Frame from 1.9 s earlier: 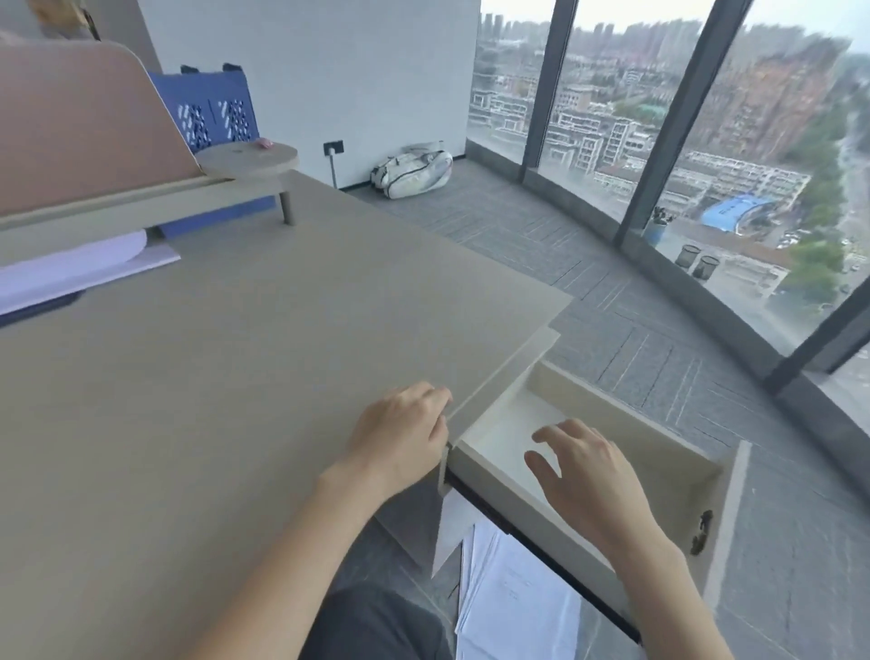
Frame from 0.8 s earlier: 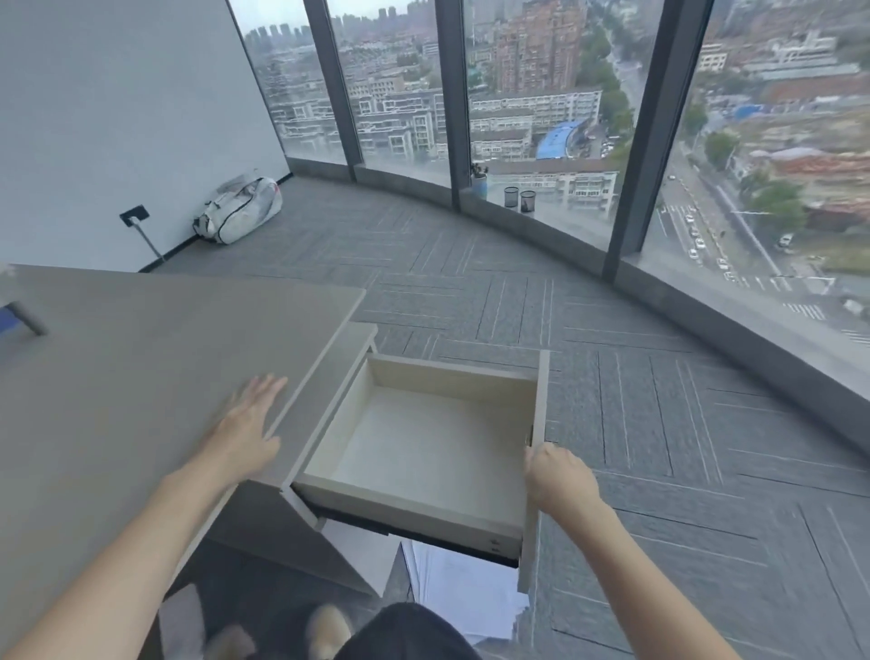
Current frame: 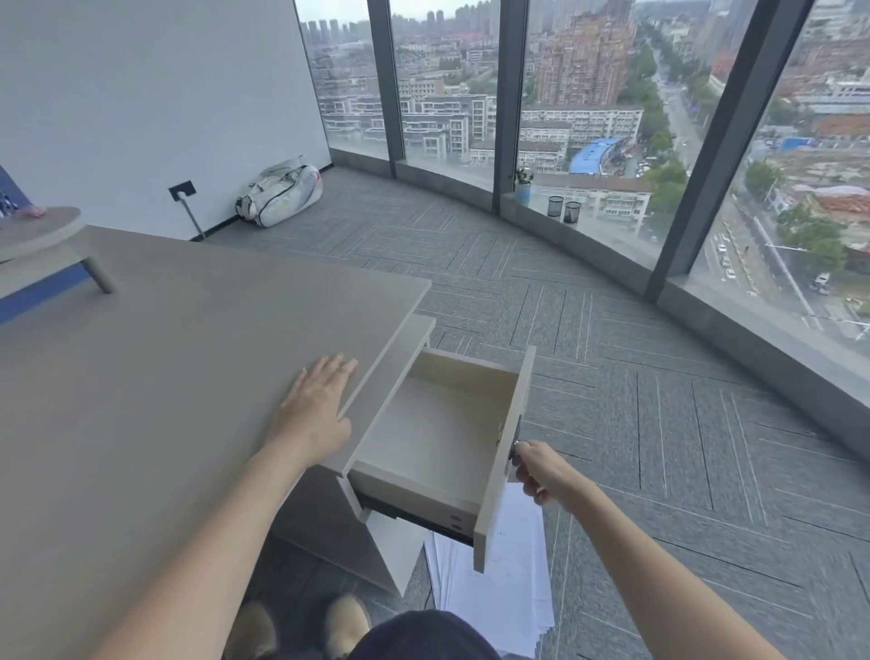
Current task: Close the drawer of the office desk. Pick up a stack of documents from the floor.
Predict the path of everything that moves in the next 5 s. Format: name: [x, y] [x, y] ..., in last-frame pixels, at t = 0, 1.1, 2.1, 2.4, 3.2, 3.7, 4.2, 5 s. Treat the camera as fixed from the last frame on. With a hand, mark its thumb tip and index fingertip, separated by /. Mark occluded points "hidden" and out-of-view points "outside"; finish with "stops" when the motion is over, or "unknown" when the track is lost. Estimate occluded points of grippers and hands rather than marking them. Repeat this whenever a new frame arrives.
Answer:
light grey desk drawer with combination lock: [446, 442] [397, 406] stops
stack of white printed documents: [496, 574] [496, 574] [496, 574] [496, 574] [496, 574] [496, 574] [493, 557] [490, 564]
left hand: [336, 413]/[350, 353] [338, 410]/[352, 355] [344, 408]/[349, 356] [369, 424]/[373, 394] [484, 489]/[477, 470] [469, 515]/[457, 505] [454, 560]/[441, 561] [441, 558]/[438, 553]
right hand: [524, 454]/[520, 466] [403, 423]/[403, 425] [411, 424]/[411, 413] [452, 438]/[458, 424] [571, 479]/[572, 471] [528, 492]/[533, 489] [533, 554]/[542, 552] [534, 545]/[531, 540]

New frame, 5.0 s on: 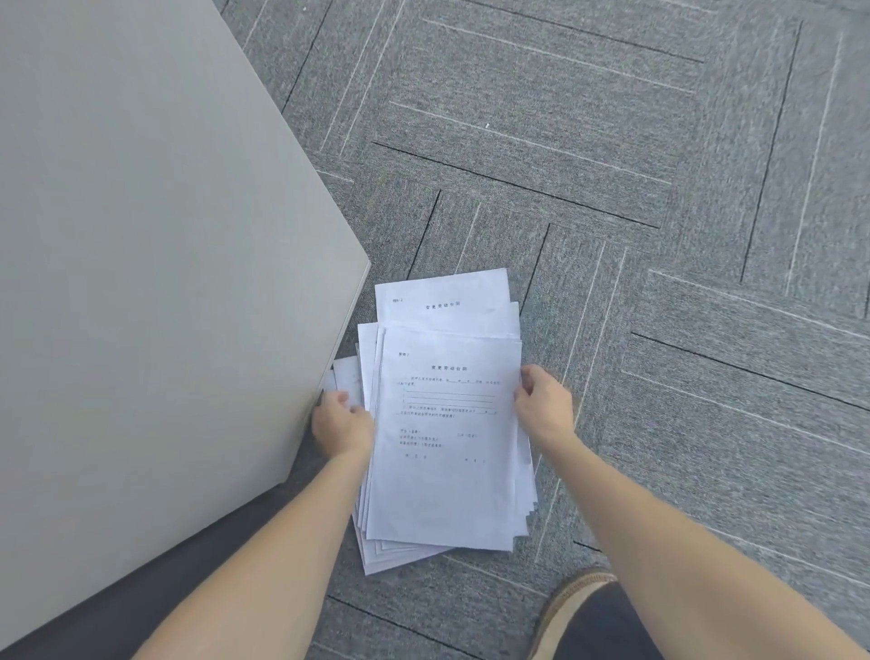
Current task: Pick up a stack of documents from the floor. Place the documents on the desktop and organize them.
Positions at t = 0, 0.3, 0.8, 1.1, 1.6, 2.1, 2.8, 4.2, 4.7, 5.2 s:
stack of white printed documents: [442, 422] [436, 424] [431, 430] [439, 426] [435, 428] [438, 444] [586, 343] hidden hidden hidden
left hand: [352, 415]/[351, 402] [349, 434]/[341, 420] [358, 432]/[354, 420] [366, 418]/[362, 413] [351, 421]/[360, 408] [386, 433]/[380, 423] [491, 324]/[471, 298] unknown
right hand: [525, 388]/[520, 375] [510, 392]/[506, 394] [491, 418]/[506, 386] [508, 407]/[506, 400] [505, 407]/[502, 404] [500, 418]/[487, 402] [750, 277]/[706, 263] unknown

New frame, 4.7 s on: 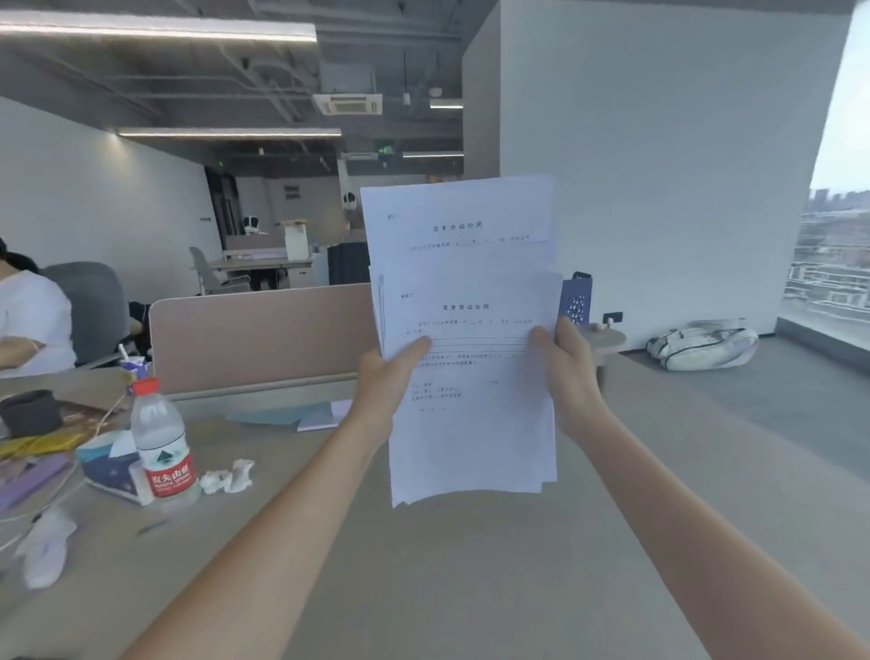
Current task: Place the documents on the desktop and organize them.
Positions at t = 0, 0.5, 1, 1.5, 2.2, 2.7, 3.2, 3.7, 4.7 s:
stack of white printed documents: [466, 340] [468, 401] [471, 421] [470, 427] [477, 410] [504, 436] [481, 433] [552, 448] [655, 431]
left hand: [433, 339]/[429, 341] [437, 374]/[434, 374] [440, 395]/[442, 390] [441, 420]/[444, 409] [447, 415]/[449, 413] [457, 450]/[445, 462] [454, 456]/[462, 458] [530, 455]/[537, 458] [632, 430]/[624, 434]
right hand: [537, 338]/[530, 334] [524, 353]/[523, 340] [521, 371]/[534, 351] [515, 341]/[510, 315] [523, 369]/[526, 350] [533, 405]/[537, 393] [538, 444]/[548, 456] [625, 466]/[607, 448] [720, 435]/[706, 423]

